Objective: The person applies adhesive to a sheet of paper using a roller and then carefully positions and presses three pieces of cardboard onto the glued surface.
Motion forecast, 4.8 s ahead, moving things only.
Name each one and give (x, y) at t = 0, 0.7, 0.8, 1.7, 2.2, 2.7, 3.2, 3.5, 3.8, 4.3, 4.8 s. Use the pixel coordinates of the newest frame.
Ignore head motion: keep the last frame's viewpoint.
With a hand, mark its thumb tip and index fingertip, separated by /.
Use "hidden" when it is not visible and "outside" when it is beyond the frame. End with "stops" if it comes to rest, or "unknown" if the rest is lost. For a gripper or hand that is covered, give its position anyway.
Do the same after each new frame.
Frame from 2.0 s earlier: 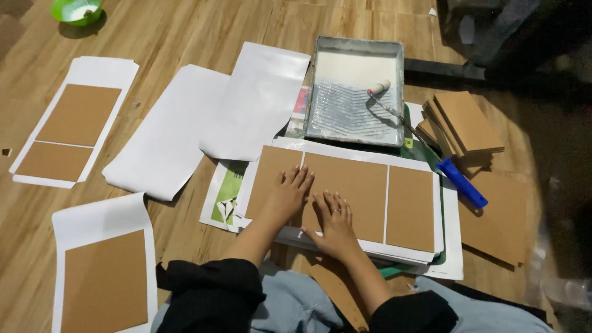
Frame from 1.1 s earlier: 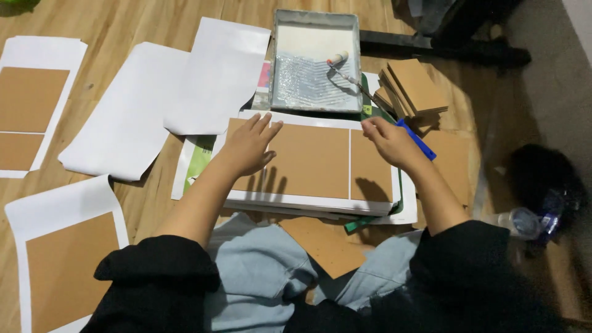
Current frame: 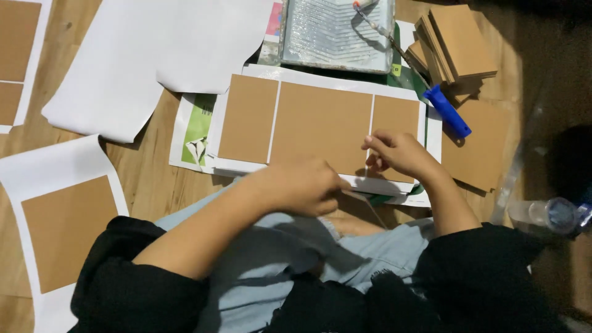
small brown cardboard piece: (359, 205) (254, 111) (267, 97) (337, 100) (399, 89) (407, 90) (555, 88) (502, 128) (493, 140) stops
loose glossy white paper sheet: (213, 37) (213, 37) (213, 37) (213, 37) (220, 18) (230, 20) (222, 21) stops
left hand: (334, 204)/(333, 199) (200, 113)/(213, 108) (222, 91)/(232, 89) (320, 133)/(353, 112) (197, 84)/(167, 84) (204, 78)/(158, 66) (217, 83)/(184, 67) (272, 139)/(267, 96) (266, 131)/(258, 92) (291, 134)/(294, 104) (270, 121)/(273, 99)
right hand: (364, 139)/(362, 152) (306, 203)/(324, 205) (301, 202)/(317, 201) (375, 115)/(374, 109) (432, 103)/(437, 97) (439, 99)/(439, 97) (584, 112)/outside (529, 149)/(527, 143) (487, 102)/(487, 104) (371, 129)/(373, 106) (341, 149)/(341, 116)

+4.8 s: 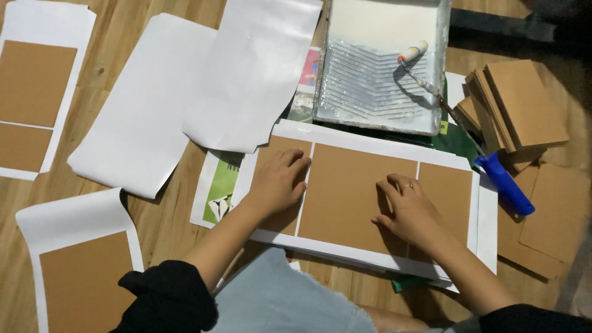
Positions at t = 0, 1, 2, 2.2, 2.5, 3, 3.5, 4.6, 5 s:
left hand: (302, 186)/(306, 161) (296, 223)/(319, 172) (338, 259)/(358, 210) (363, 248)/(382, 227) (345, 253)/(367, 234) (361, 268)/(393, 256) (364, 268)/(391, 252) (374, 254)/(385, 237) (366, 248)/(379, 235)
right hand: (379, 220)/(381, 183) (370, 232)/(379, 184) (373, 238)/(382, 188) (374, 234)/(383, 188) (375, 236)/(383, 193) (357, 279)/(356, 283) (357, 281)/(350, 274) (353, 248)/(355, 236) (356, 250)/(358, 242)

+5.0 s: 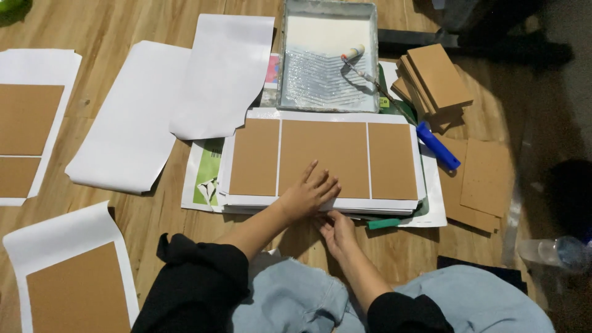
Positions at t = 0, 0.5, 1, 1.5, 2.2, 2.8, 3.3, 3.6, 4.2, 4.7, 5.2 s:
left hand: (331, 201)/(340, 186) (238, 159)/(220, 152) (232, 156)/(216, 164) (239, 158)/(222, 163) (241, 160)/(220, 157) (250, 138)/(239, 125) (219, 131)/(218, 110) (228, 140)/(223, 126) (232, 142)/(225, 139) (231, 139)/(218, 140) (237, 133)/(223, 136)
right hand: (325, 209)/(328, 208) (386, 139)/(385, 135) (414, 154)/(421, 170) (406, 148)/(417, 174) (410, 150)/(423, 179) (414, 152)/(426, 164) (419, 151)/(424, 159) (412, 163)/(425, 157) (422, 157)/(426, 154) stops

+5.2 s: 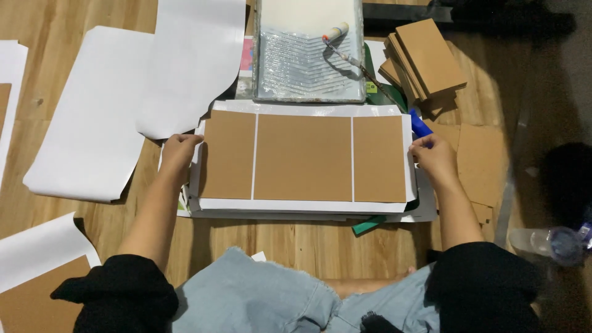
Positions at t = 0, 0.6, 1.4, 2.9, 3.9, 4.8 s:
white paper with three cardboard panels: (303, 157) (305, 158) (303, 159) (307, 150) (306, 159) (307, 173)
left hand: (206, 137)/(193, 140) (198, 154)/(192, 143) (211, 192)/(195, 169) (198, 179)/(183, 155) (221, 153)/(201, 133) (211, 161)/(202, 150)
right hand: (410, 150)/(416, 145) (331, 217)/(319, 186) (331, 211)/(321, 178) (357, 216)/(375, 221) (396, 172)/(413, 157) (395, 172)/(407, 152)

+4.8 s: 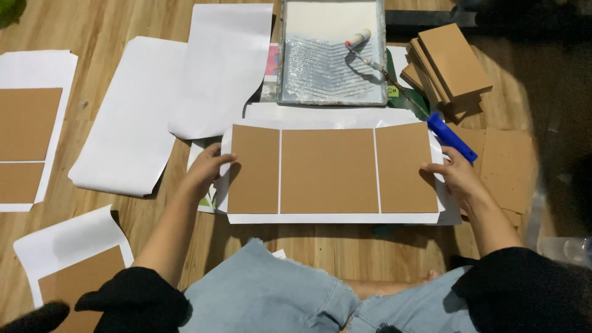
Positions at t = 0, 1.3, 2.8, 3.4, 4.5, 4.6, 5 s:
white paper with three cardboard panels: (328, 171) (330, 176) outside outside outside outside hidden
paint roller with blue handle: (418, 106) (418, 106) (418, 106) (418, 106) (437, 77) (430, 89) (430, 97)
left hand: (240, 156)/(231, 146) (236, 184)/(221, 169) (164, 75)/(104, 47) (256, 193)/(247, 162) (248, 199)/(265, 161) (250, 199)/(266, 159) (228, 152)/(229, 147)
right hand: (418, 170)/(431, 151) (423, 186)/(427, 166) outside (430, 159)/(438, 147) (504, 102)/(497, 105) (474, 116)/(465, 124) (467, 131)/(463, 135)

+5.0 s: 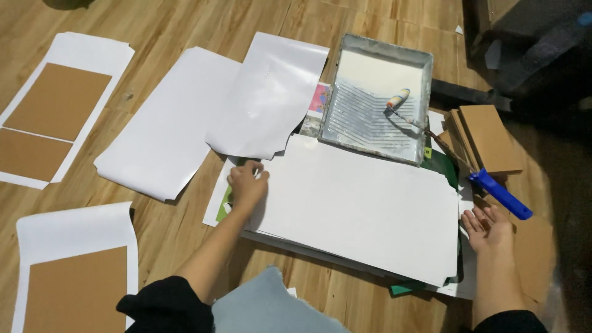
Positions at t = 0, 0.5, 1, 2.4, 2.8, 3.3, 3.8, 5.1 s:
paint roller with blue handle: (460, 166) (465, 158) (426, 139) (429, 269) (417, 303) (372, 152) (561, 219) outside
loose glossy white paper sheet: (269, 94) (272, 85) (254, 100) stops
loose white paper sheet with notched corners: (166, 124) (171, 116) (152, 112) stops
left hand: (262, 175)/(263, 170) (219, 125)/(216, 125) (275, 194)/(256, 163) (281, 224)/(283, 186) (258, 214)/(281, 186) (260, 207)/(264, 203) (256, 205)/(263, 207) (258, 218)/(260, 200)
right hand: (493, 207)/(486, 209) (540, 196)/(523, 202) (451, 160)/(455, 148) (431, 308)/(439, 306) outside (428, 127)/(435, 141) outside outside

